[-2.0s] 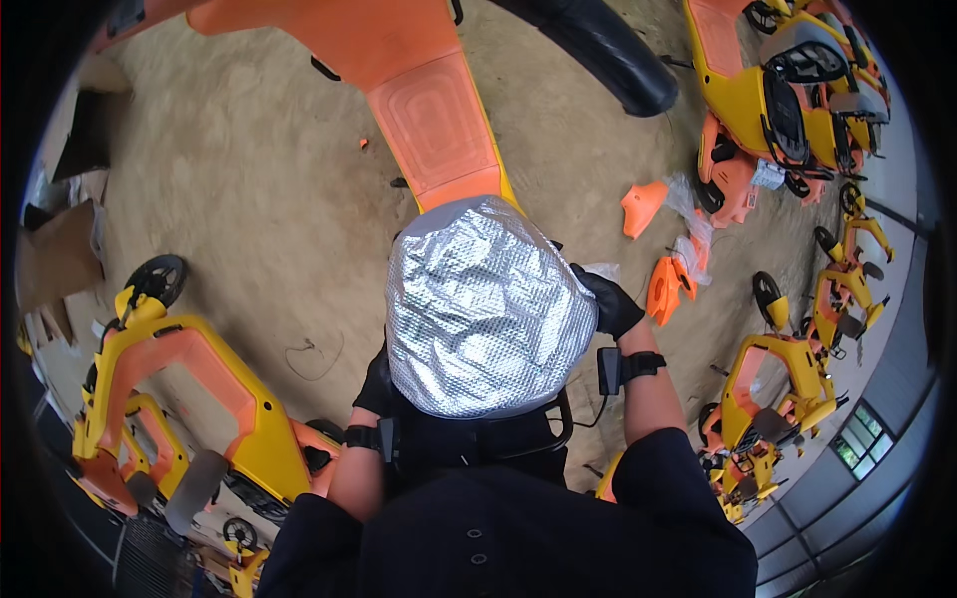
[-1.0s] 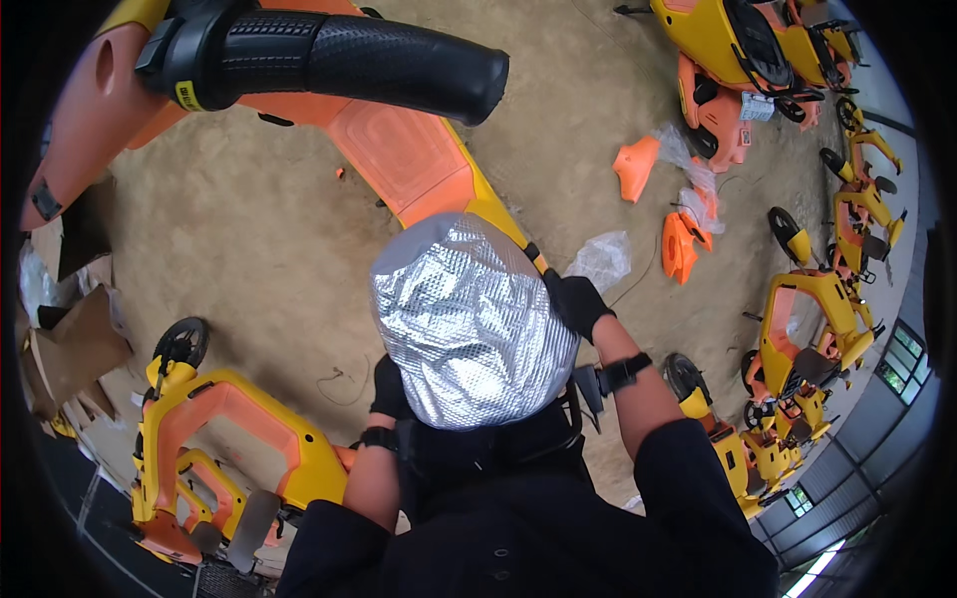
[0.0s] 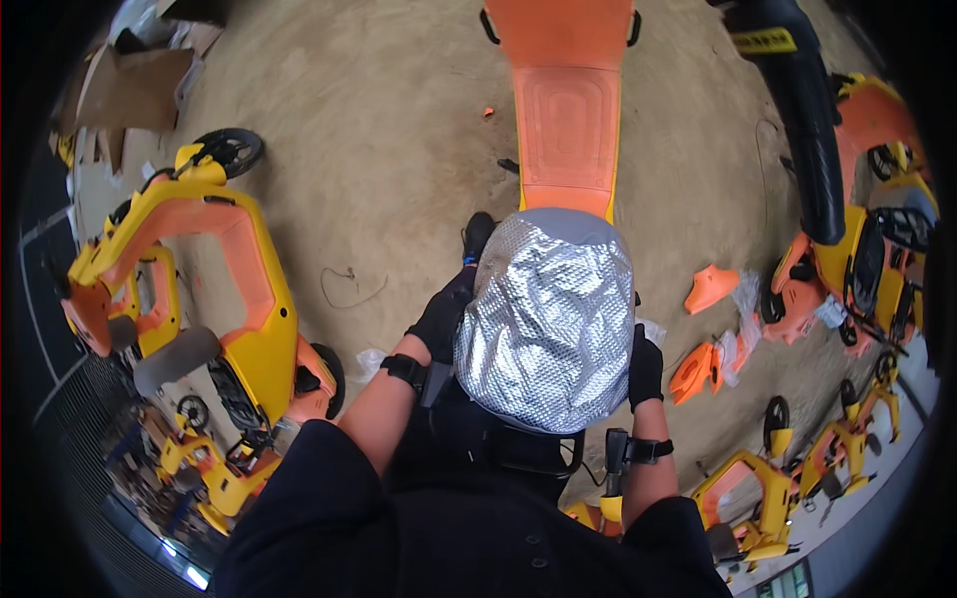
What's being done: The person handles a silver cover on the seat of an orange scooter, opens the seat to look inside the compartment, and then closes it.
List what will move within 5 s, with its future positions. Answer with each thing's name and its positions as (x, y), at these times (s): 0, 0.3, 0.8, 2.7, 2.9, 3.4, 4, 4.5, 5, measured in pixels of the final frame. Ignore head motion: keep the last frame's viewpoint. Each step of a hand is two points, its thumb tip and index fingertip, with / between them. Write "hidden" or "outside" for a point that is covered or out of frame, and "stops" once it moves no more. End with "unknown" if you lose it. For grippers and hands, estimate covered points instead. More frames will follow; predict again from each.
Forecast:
silver and gray seat cover: (547, 320) (565, 327) (595, 328) (549, 326) (542, 324) (549, 326) (551, 318) (551, 326) (551, 327)
left hand: (475, 286)/(480, 280) (488, 289)/(488, 253) (501, 260)/(501, 263) (466, 306)/(473, 293) (444, 313)/(469, 308) (445, 332)/(479, 329) (484, 379)/(484, 353) (481, 370)/(483, 348) (481, 383)/(480, 359)
right hand: (632, 334)/(631, 335) (642, 343)/(638, 349) (667, 358)/(662, 349) (639, 343)/(642, 342) (640, 339)/(625, 340) (660, 343)/(628, 334) (636, 357)/(639, 345) (622, 382)/(639, 356) (651, 388)/(634, 358)

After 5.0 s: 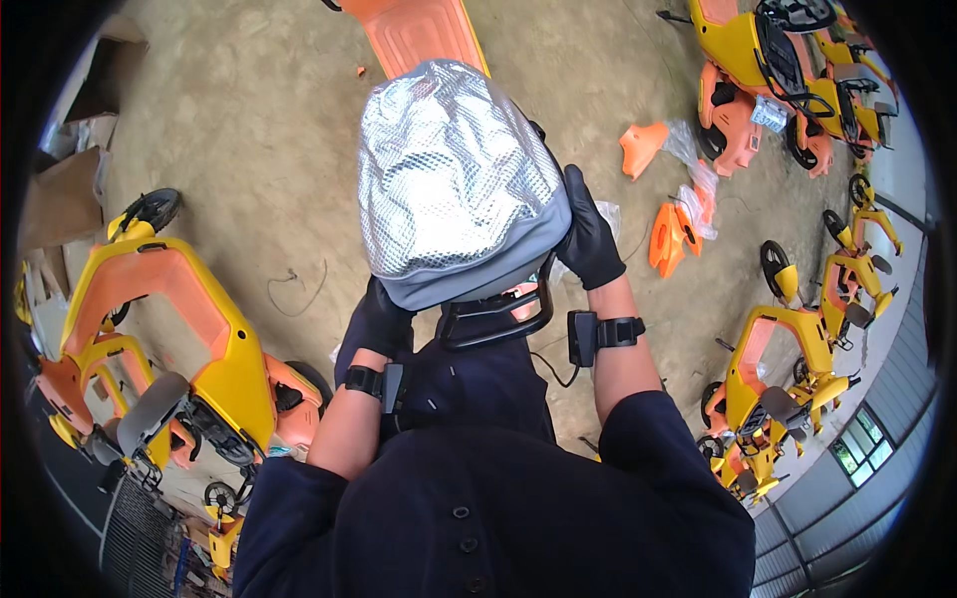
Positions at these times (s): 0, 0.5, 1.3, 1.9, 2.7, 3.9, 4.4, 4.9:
silver and gray seat cover: (456, 181) (453, 175) (465, 187) (478, 179) (450, 169) (442, 176) (457, 185) (448, 187)
left hand: (423, 285)/(413, 262) (384, 268)/(409, 254) (422, 302)/(420, 292) (429, 275)/(445, 262) (381, 274)/(399, 279) (549, 213)/(541, 165) (560, 213)/(554, 163) (526, 207)/(550, 175)
right hand: (587, 186)/(552, 166) (554, 231)/(559, 188) (566, 221)/(571, 234) (584, 225)/(587, 204) (567, 201)/(561, 201) (554, 234)/(570, 257) (565, 150)/(555, 146) (526, 147)/(531, 141)

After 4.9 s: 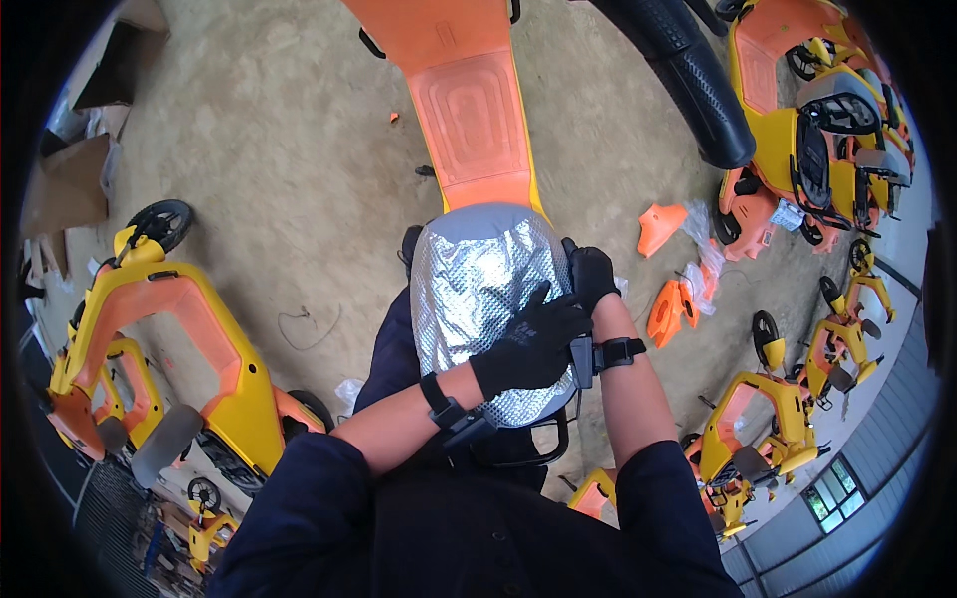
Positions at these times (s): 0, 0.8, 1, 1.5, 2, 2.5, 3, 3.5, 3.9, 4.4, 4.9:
silver and gray seat cover: (487, 302) (498, 318) (500, 318) (492, 325) (499, 332) (502, 328) (502, 327) (506, 328) (502, 329) (504, 328) (503, 321)
left hand: (562, 353)/(587, 327) (412, 255)/(424, 274) (419, 259)/(420, 270) (409, 267)/(419, 279) (422, 284)/(424, 282) (417, 276)/(429, 293) (415, 275)/(430, 283) (422, 286)/(414, 262) (418, 283)/(428, 291) (419, 287)/(434, 293) (426, 339)/(432, 317)
right hand: (562, 260)/(566, 250) (567, 247)/(569, 243) (569, 247)/(570, 245) (565, 264)/(566, 261) (570, 269)/(571, 265) (567, 250)/(573, 264) (567, 248)/(569, 262) (569, 249)/(573, 257) (571, 260)/(572, 256) (576, 264)/(573, 249) (589, 298)/(588, 316)

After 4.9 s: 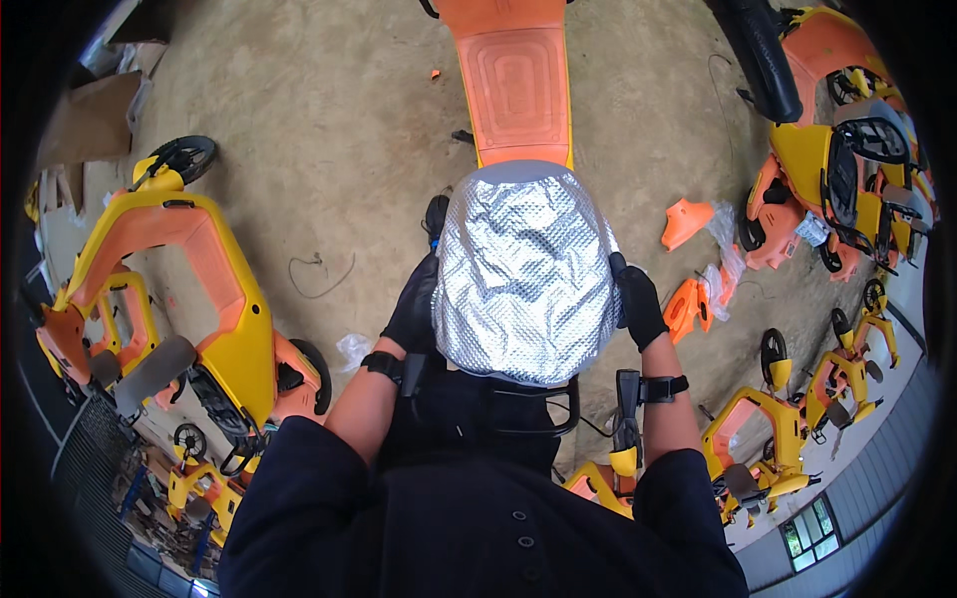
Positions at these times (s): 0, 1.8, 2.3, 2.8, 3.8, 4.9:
silver and gray seat cover: (525, 275) (532, 274) (518, 230) (521, 111) (542, 81) (548, 93)
gray hinged scooter seat: hidden hidden (538, 345) (557, 210) (502, 159) (547, 162)
left hand: (442, 284)/(451, 264) (454, 346)/(466, 337) (386, 311)/(411, 280) (463, 202)/(491, 151) (519, 96)/(526, 89) (538, 125)/(488, 111)
right hand: (615, 263)/(611, 284) (614, 303)/(625, 287) (649, 257)/(628, 248) (593, 197)/(607, 188) (621, 152)/(595, 147) (592, 212)/(613, 179)

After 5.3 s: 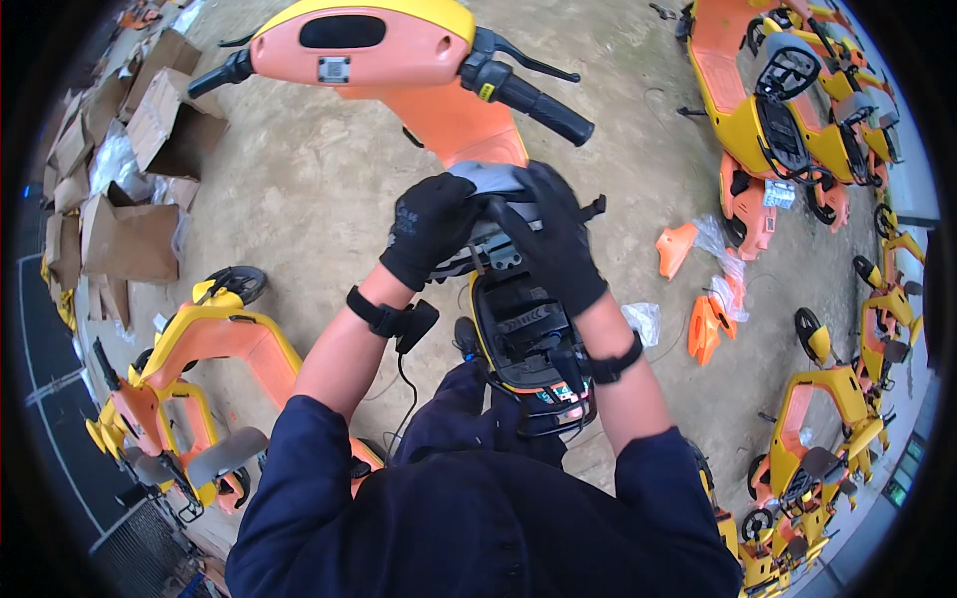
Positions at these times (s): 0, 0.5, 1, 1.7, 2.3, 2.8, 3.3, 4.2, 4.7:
silver and gray seat cover: (487, 176) (444, 191) (455, 197) (500, 172) (478, 168) (500, 166) (504, 213) (469, 177) (471, 175)
gray hinged scooter seat: (490, 227) (458, 234) (471, 239) (504, 223) (489, 227) (502, 219) (437, 294) (474, 231) (481, 228)
left hand: (474, 205)/(467, 195) (400, 232)/(405, 217) (418, 244)/(423, 255) (482, 201)/(479, 178) (466, 184)/(464, 181) (488, 184)/(493, 176) (526, 261)/(524, 251) (415, 267)/(390, 235) (423, 253)/(401, 262)
right hand: (510, 217)/(526, 183) (502, 179)/(507, 175) (519, 166)/(519, 161) (553, 191)/(546, 174) (490, 190)/(508, 165) (532, 166)/(537, 165) (570, 257)/(585, 254) (544, 197)/(546, 182) (554, 198)/(563, 191)

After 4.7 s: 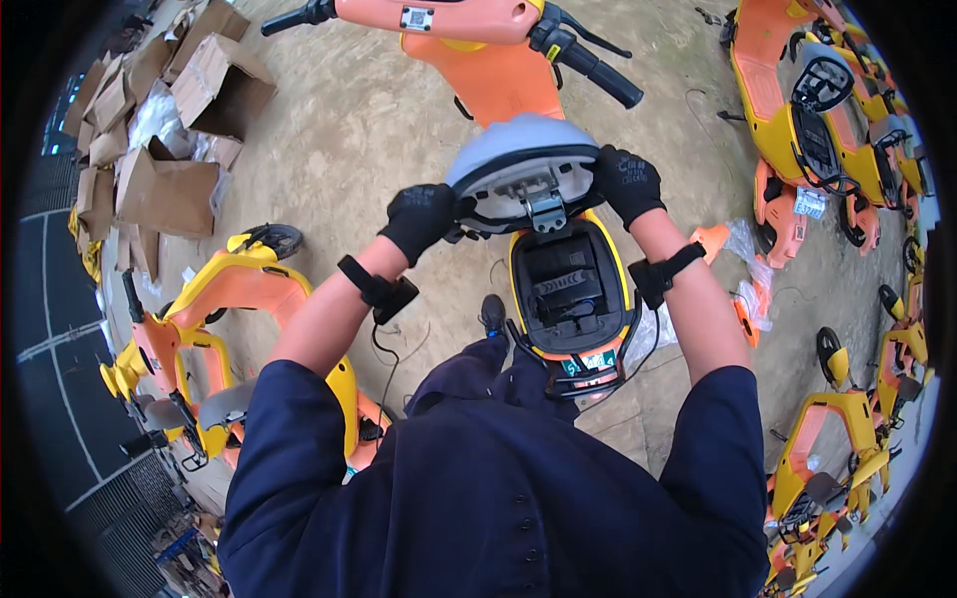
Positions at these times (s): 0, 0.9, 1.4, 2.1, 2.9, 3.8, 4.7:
silver and gray seat cover: (520, 139) (571, 289) (589, 304) (586, 268) (595, 268) (581, 275) (582, 288)
left hand: (470, 205)/(448, 213) (477, 268)/(475, 276) (521, 242)/(532, 269) (527, 248)/(541, 247) (526, 225)/(537, 233) (524, 235)/(541, 244) (520, 271)/(521, 266)
right hand: (595, 169)/(605, 164) (648, 336)/(628, 323) (665, 359)/(644, 349) (671, 302)/(678, 290) (680, 304)/(699, 286) (677, 315)/(665, 308) (667, 311)/(651, 307)

